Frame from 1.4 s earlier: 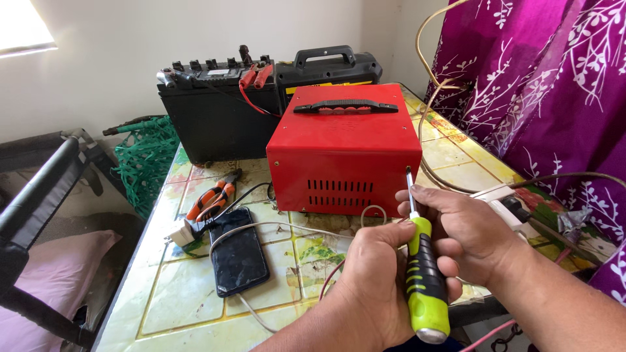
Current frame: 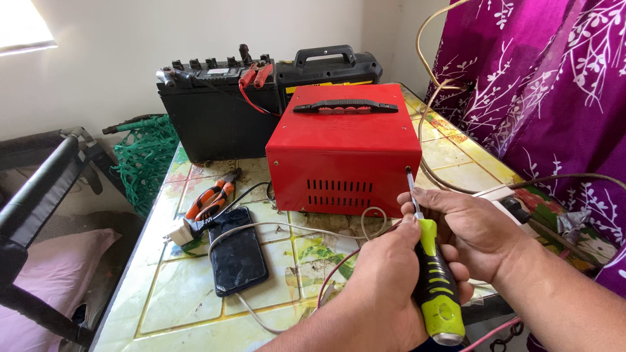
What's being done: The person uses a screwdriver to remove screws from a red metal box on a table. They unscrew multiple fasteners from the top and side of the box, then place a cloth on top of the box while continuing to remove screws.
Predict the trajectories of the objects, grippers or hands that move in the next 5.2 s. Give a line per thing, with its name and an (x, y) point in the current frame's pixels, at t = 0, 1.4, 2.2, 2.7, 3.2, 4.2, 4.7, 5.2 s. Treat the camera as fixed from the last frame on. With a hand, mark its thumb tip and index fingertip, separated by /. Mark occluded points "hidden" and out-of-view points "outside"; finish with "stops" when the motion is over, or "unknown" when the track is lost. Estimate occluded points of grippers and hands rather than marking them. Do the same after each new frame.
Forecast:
green and black screwdriver: (433, 266) (430, 270) (417, 266) (415, 265) (413, 265) (415, 251) (420, 258) (417, 261)
left hand: (414, 216)/(436, 232) (406, 222)/(433, 246) (405, 215)/(421, 236) (410, 206)/(418, 235) (418, 211)/(423, 223) (410, 202)/(417, 214) (405, 213)/(415, 224) (409, 216)/(416, 233)
right hand: (415, 189)/(403, 200) (422, 176)/(409, 171) (425, 176)/(410, 170) (425, 176)/(410, 171) (426, 176)/(412, 171) (416, 183)/(405, 192) (420, 182)/(407, 193) (418, 188)/(413, 195)

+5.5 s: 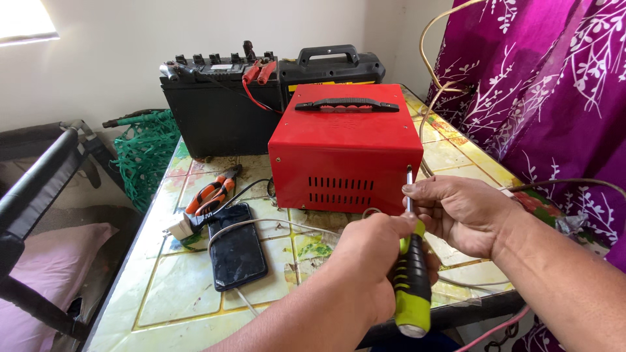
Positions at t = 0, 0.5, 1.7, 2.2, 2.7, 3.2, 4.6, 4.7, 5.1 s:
green and black screwdriver: (412, 259) (418, 261) (417, 261) (331, 254) (300, 245) (293, 250) (292, 251) (291, 251) (279, 250)
left hand: (412, 215)/(414, 226) (425, 216)/(427, 231) (422, 212)/(426, 224) (344, 228)/(341, 228) (304, 217)/(306, 216) (305, 228)/(301, 223) (304, 234)/(300, 226) (302, 235)/(297, 225) (288, 234)/(283, 224)
right hand: (409, 185)/(412, 193) (410, 186)/(415, 195) (414, 183)/(406, 192) (421, 168)/(409, 170) (417, 162)/(409, 166) (418, 162)/(409, 163) (419, 168)/(404, 167) (418, 166)/(404, 165) (417, 164)/(410, 168)

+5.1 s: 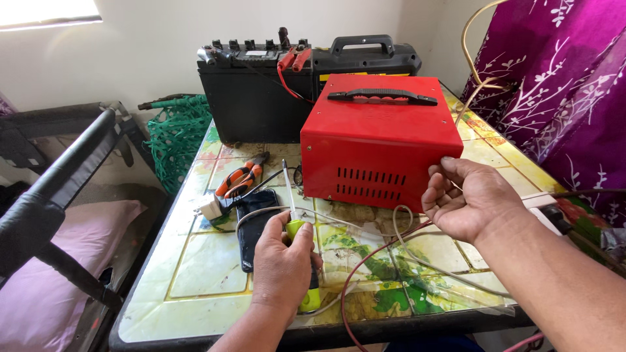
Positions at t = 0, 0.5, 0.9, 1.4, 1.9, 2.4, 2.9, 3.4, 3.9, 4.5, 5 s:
green and black screwdriver: (299, 241) (301, 241) (294, 246) (294, 255) (304, 249) (297, 225) (300, 223) (305, 220) (291, 216) (291, 220) (301, 222)
small metal screw: (441, 163) (443, 161) (354, 196) hidden hidden hidden hidden hidden hidden hidden hidden
left hand: (309, 225)/(304, 215) (313, 225)/(309, 216) (304, 230)/(305, 225) (307, 242)/(306, 237) (319, 236)/(311, 230) (312, 213)/(309, 211) (313, 207)/(314, 205) (326, 237)/(302, 229) (298, 210)/(300, 219) (283, 206)/(299, 222) (307, 206)/(305, 223)
right hand: (446, 161)/(438, 165) (446, 162)/(439, 164) (361, 194)/(358, 199) (311, 218)/(314, 216) (336, 202)/(331, 207) (314, 176)/(304, 188) (314, 179)/(300, 189) (315, 176)/(310, 182) (352, 133)/(359, 118) (360, 167)/(373, 121) (364, 166)/(373, 124)

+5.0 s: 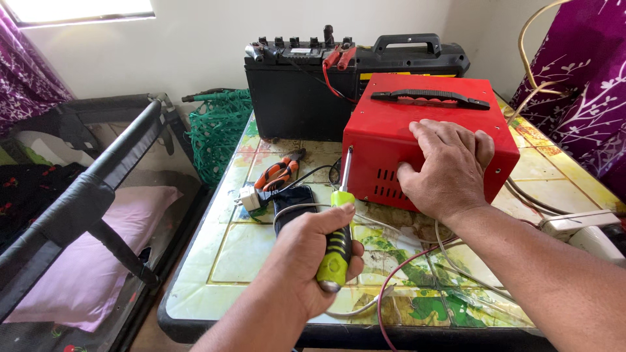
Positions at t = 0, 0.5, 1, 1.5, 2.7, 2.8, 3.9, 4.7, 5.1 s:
left hand: (346, 207)/(343, 224) (339, 199)/(336, 219) (347, 200)/(345, 222) (331, 202)/(344, 220) (347, 201)/(340, 219) (338, 198)/(343, 219) (330, 199)/(343, 218) (340, 202)/(333, 218) (342, 197)/(332, 215)

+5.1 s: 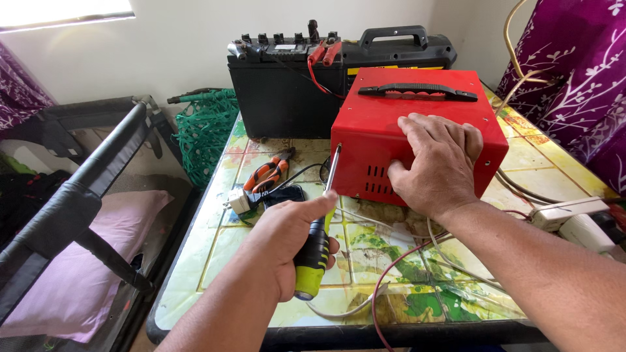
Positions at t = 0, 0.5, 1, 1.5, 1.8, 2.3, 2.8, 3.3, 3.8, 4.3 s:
left hand: (330, 195)/(321, 213) (330, 195)/(324, 216) (329, 192)/(328, 215) (317, 185)/(329, 207) (328, 187)/(329, 209) (322, 191)/(329, 210) (325, 194)/(323, 215) (325, 198)/(333, 213) (324, 193)/(336, 206) (326, 193)/(337, 210)
right hand: (399, 165)/(406, 120) (399, 165)/(406, 119) (398, 164)/(403, 118) (399, 165)/(405, 119) (399, 165)/(404, 119) (399, 165)/(404, 118) (399, 165)/(404, 118) (415, 148)/(430, 113) (412, 163)/(418, 151) (421, 155)/(418, 160)

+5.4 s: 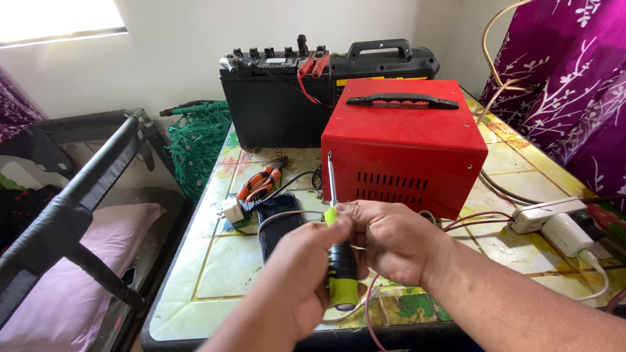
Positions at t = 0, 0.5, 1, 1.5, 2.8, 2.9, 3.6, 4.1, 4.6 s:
green and black screwdriver: (337, 238) (315, 228) (320, 231) (320, 231) (319, 233) (322, 235) (327, 236) (363, 243) (362, 246)
left hand: (343, 221)/(347, 235) (313, 209)/(325, 220) (319, 223)/(323, 235) (318, 213)/(325, 229) (316, 218)/(320, 232) (323, 223)/(317, 237) (317, 213)/(329, 238) (332, 154)/(326, 164) (331, 155)/(331, 160)
right hand: (346, 204)/(335, 220) (329, 206)/(312, 212) (327, 204)/(322, 215) (329, 207)/(319, 213) (325, 202)/(317, 214) (321, 203)/(320, 219) (329, 207)/(324, 214) (363, 221)/(363, 215) (364, 222)/(358, 227)

